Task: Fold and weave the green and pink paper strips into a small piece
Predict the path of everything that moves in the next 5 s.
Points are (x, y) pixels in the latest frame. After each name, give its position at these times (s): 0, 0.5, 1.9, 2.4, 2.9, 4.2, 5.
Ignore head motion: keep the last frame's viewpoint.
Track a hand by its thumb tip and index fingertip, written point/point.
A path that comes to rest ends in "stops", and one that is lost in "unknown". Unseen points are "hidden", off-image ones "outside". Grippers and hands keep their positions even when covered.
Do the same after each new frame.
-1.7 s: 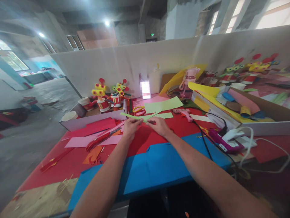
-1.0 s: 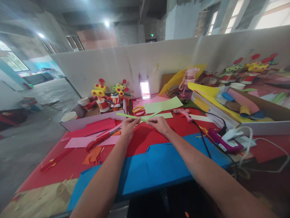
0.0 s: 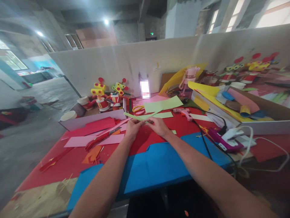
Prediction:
long narrow green paper strip: (146, 121) (142, 119) (139, 123) (141, 128) stops
left hand: (146, 121)/(144, 124) (138, 117)/(135, 119) (94, 108)/(109, 116) unknown
right hand: (145, 124)/(145, 124) (147, 122)/(147, 121) (148, 125)/(147, 128) (146, 130)/(145, 132) (147, 129)/(145, 131) (161, 125)/(163, 126) (162, 124)/(164, 126)

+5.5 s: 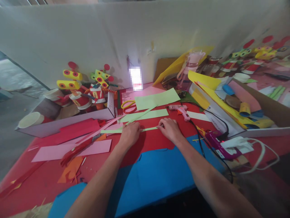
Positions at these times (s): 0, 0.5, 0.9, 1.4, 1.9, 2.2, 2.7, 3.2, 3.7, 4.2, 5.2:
long narrow green paper strip: (131, 130) (132, 131) (131, 130) (131, 130) (131, 130) (131, 130) (132, 130) (131, 131) (137, 124) (141, 129) (137, 133)
left hand: (139, 129)/(139, 131) (139, 129)/(139, 131) (138, 129)/(139, 131) (139, 129)/(138, 130) (139, 129)/(139, 130) (139, 129)/(139, 131) (139, 128)/(139, 130) (139, 129)/(139, 131) (135, 124)/(135, 129) (141, 124)/(139, 133) (143, 127)/(141, 133)
right hand: (158, 125)/(159, 127) (164, 119)/(162, 120) (158, 126)/(158, 126) (158, 126)/(160, 128) (158, 124)/(161, 128) (161, 123)/(161, 125) (139, 145)/(140, 131) (152, 139)/(152, 126) (142, 123)/(138, 130) (144, 111)/(138, 112) (140, 116)/(137, 117)

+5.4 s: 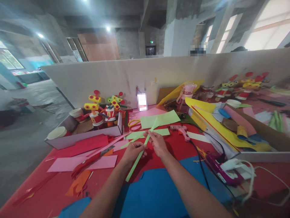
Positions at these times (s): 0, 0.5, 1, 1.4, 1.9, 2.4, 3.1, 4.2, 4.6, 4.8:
long narrow green paper strip: (144, 147) (144, 145) (145, 146) (147, 149) (141, 141) (148, 137) (155, 133) (151, 133) (127, 135) (113, 133)
left hand: (149, 145)/(147, 150) (147, 145)/(147, 150) (147, 148)/(147, 153) (149, 152)/(148, 157) (144, 143)/(144, 147) (147, 150)/(147, 154) (148, 150)/(145, 156) (133, 136)/(135, 138) (124, 132)/(129, 132) (115, 130)/(121, 132)

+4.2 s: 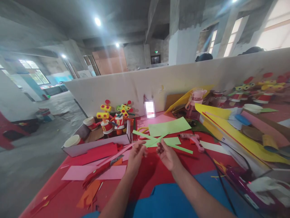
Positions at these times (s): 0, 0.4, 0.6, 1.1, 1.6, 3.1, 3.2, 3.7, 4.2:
long narrow green paper strip: (161, 142) (137, 143) (123, 141) (156, 176) (154, 178) (159, 149) (155, 147) (162, 139) (164, 136)
left hand: (143, 145)/(145, 147) (134, 140)/(139, 140) (126, 138)/(131, 140) (162, 161)/(162, 174) (163, 168)/(165, 184) (158, 155)/(160, 166) (156, 152)/(158, 164) (151, 149)/(158, 159) (154, 155)/(157, 167)
right hand: (160, 140)/(160, 144) (161, 139)/(161, 144) (172, 132)/(170, 133) (151, 147)/(146, 153) (167, 134)/(161, 137) (164, 137)/(158, 138) (163, 138)/(157, 140) (161, 139)/(157, 144) (162, 141)/(159, 140)

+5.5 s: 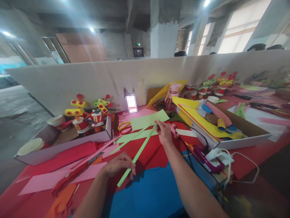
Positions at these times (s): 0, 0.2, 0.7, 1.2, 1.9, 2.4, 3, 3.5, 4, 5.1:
long narrow green paper strip: (139, 153) (133, 151) (124, 141) (141, 120) (148, 127) (144, 124) (150, 126) (137, 137) (122, 145) (122, 144)
left hand: (136, 166)/(137, 176) (133, 162)/(135, 170) (120, 141)/(128, 152) (137, 148)/(133, 153) (137, 152)/(134, 157) (137, 151)/(134, 155) (131, 145)/(129, 146) (128, 141)/(130, 152) (126, 141)/(128, 151) (122, 139)/(123, 150)
right hand: (158, 120)/(154, 121) (157, 123)/(155, 115) (142, 131)/(139, 136) (134, 138)/(133, 142) (146, 128)/(144, 130) (138, 135)/(137, 138) (143, 130)/(143, 132) (133, 139)/(134, 143) (133, 139)/(133, 141) (148, 128)/(149, 128)

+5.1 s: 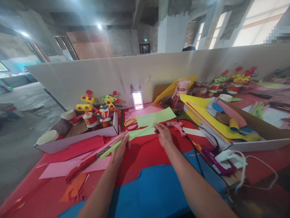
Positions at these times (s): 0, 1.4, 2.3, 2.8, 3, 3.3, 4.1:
long narrow green paper strip: (129, 139) (140, 150) (143, 154) (143, 155) (144, 156) (145, 155) (143, 162)
left hand: (129, 134)/(129, 145) (137, 145)/(132, 154) (140, 146)/(137, 154) (141, 146)/(138, 155) (140, 145)/(138, 156) (139, 143)/(135, 153) (137, 141)/(135, 148)
right hand: (155, 124)/(155, 125) (143, 133)/(142, 142) (134, 155)/(135, 157) (134, 155)/(135, 158) (135, 156)/(135, 158) (136, 154)/(136, 155) (133, 150)/(135, 154)

